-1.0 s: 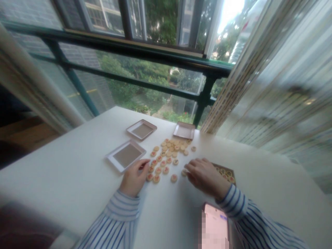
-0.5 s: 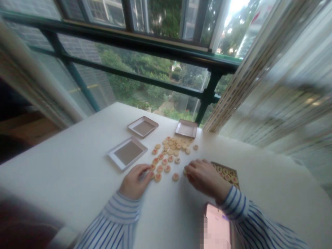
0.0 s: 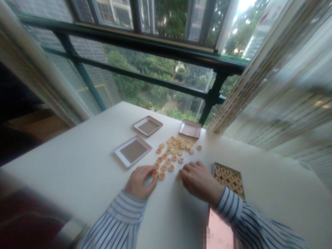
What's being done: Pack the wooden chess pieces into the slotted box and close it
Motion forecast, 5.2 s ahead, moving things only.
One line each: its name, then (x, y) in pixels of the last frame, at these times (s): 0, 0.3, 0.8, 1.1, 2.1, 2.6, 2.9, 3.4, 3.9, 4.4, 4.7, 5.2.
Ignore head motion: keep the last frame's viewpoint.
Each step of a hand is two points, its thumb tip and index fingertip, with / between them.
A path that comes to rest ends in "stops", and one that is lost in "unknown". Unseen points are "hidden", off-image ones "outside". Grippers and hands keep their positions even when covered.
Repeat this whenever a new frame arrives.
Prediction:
round wooden chess piece with red character: (155, 174) (155, 173) (155, 173) (156, 173) (175, 171) (188, 171) (196, 171) (205, 166) (213, 159) (222, 154) stops
left hand: (156, 176)/(156, 170) (156, 177)/(156, 170) (156, 175)/(156, 169) (156, 176)/(154, 168) (176, 176)/(175, 166) (188, 176)/(188, 166) (196, 175)/(197, 166) (204, 171)/(206, 162) (212, 163)/(214, 153) (223, 158)/(223, 149) stops
right hand: (184, 179)/(184, 179) (179, 183)/(179, 181) (181, 183)/(180, 182) (183, 184)/(181, 181) (200, 182)/(197, 173) (208, 182)/(204, 172) (212, 181)/(208, 172) (218, 175)/(214, 167) (225, 167)/(221, 159) (229, 162)/(225, 154) (228, 161)/(225, 155) (227, 161)/(222, 154)

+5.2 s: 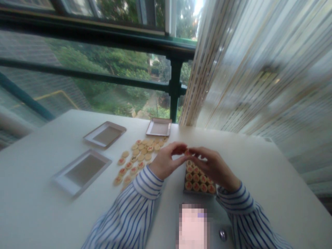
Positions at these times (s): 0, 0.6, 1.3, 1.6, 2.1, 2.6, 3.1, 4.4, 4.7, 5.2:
round wooden chess piece with red character: (187, 152) (190, 152) (190, 157) (191, 159) hidden hidden hidden hidden hidden hidden
left hand: (189, 158)/(187, 148) (188, 155)/(189, 151) (187, 156)/(188, 152) (186, 157)/(188, 153) (184, 159)/(186, 155) stops
right hand: (192, 159)/(187, 152) (192, 159)/(189, 151) (191, 159)/(189, 157) (193, 160)/(192, 160) (192, 162)/(193, 163) (192, 162)/(194, 165) stops

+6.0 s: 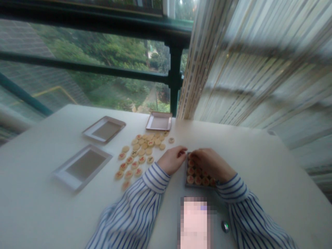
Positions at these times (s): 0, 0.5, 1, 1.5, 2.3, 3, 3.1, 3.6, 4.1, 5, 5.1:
left hand: (186, 155)/(188, 151) (186, 155)/(188, 151) (183, 151)/(186, 148) (174, 141)/(174, 141) (160, 139)/(161, 136) (132, 172)/(132, 166) (128, 176)/(128, 170) (103, 180)/(105, 175) (102, 177)/(104, 172) (100, 175)/(102, 171) (105, 175)/(105, 171)
right hand: (195, 158)/(194, 161) (194, 158)/(194, 161) (201, 151)/(199, 152) (203, 151)/(202, 154) (193, 159)/(195, 162) (191, 163)/(191, 166) (189, 165)/(189, 167) (181, 173)/(177, 171) (187, 161)/(180, 157) (171, 161)/(165, 159) (168, 162)/(162, 160)

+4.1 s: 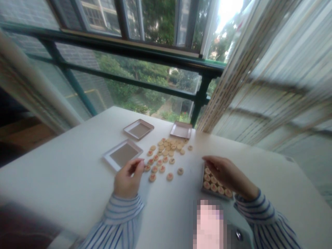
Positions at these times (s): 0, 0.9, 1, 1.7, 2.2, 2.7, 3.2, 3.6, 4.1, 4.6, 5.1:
round wooden chess piece with red character: (147, 168) (147, 168) (147, 168) (147, 168) (147, 168) (146, 166) (153, 169) (162, 170) (179, 168) (194, 164) (207, 160)
left hand: (143, 163)/(142, 160) (139, 163)/(138, 161) (141, 164)/(140, 161) (148, 170)/(148, 165) (148, 169)/(148, 165) (146, 168)/(145, 163) (153, 171)/(149, 162) (162, 173)/(159, 165) (177, 171)/(176, 165) (192, 168)/(192, 162) (206, 164)/(206, 157)
right hand: (208, 165)/(202, 161) (195, 162)/(189, 160) (193, 163)/(187, 161) (170, 169)/(168, 170) (167, 173)/(163, 172) (173, 169)/(170, 167) (188, 167)/(184, 163) (199, 166)/(195, 163) (208, 166)/(204, 163) (215, 166)/(211, 165) (224, 161)/(220, 159)

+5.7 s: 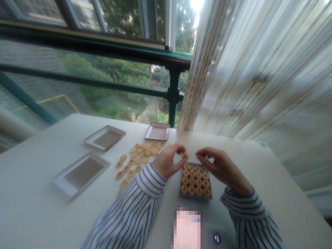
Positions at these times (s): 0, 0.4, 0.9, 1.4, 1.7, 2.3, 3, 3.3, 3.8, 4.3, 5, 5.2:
round wooden chess piece with red character: (185, 156) (188, 157) (190, 157) (191, 156) (191, 157) (192, 160) hidden hidden hidden hidden hidden hidden
left hand: (185, 160)/(186, 153) (187, 161)/(188, 154) (188, 161)/(189, 153) (189, 156)/(189, 155) (189, 157)/(190, 155) (189, 157)/(190, 156) (184, 160)/(184, 158) stops
right hand: (200, 158)/(196, 158) (195, 158)/(192, 159) (194, 157)/(191, 157) (194, 158)/(190, 157) (193, 162)/(190, 157) (193, 163)/(191, 161) (198, 168)/(196, 169) stops

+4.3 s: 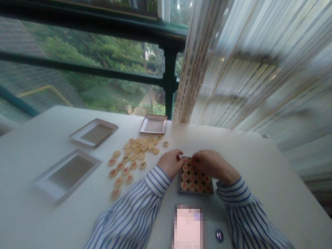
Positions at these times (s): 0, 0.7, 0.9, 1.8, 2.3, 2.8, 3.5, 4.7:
left hand: (185, 159)/(184, 156) (184, 158)/(183, 154) (184, 158)/(183, 154) (184, 158)/(182, 154) (184, 158)/(182, 154) (183, 157)/(182, 154) (182, 155)/(181, 151) (141, 138)/(140, 138)
right hand: (196, 163)/(196, 165) (196, 163)/(195, 164) (197, 162)/(195, 163) (196, 163)/(194, 164) (197, 163)/(194, 165) (197, 163)/(195, 165) (198, 157)/(197, 159) (181, 150)/(181, 152)

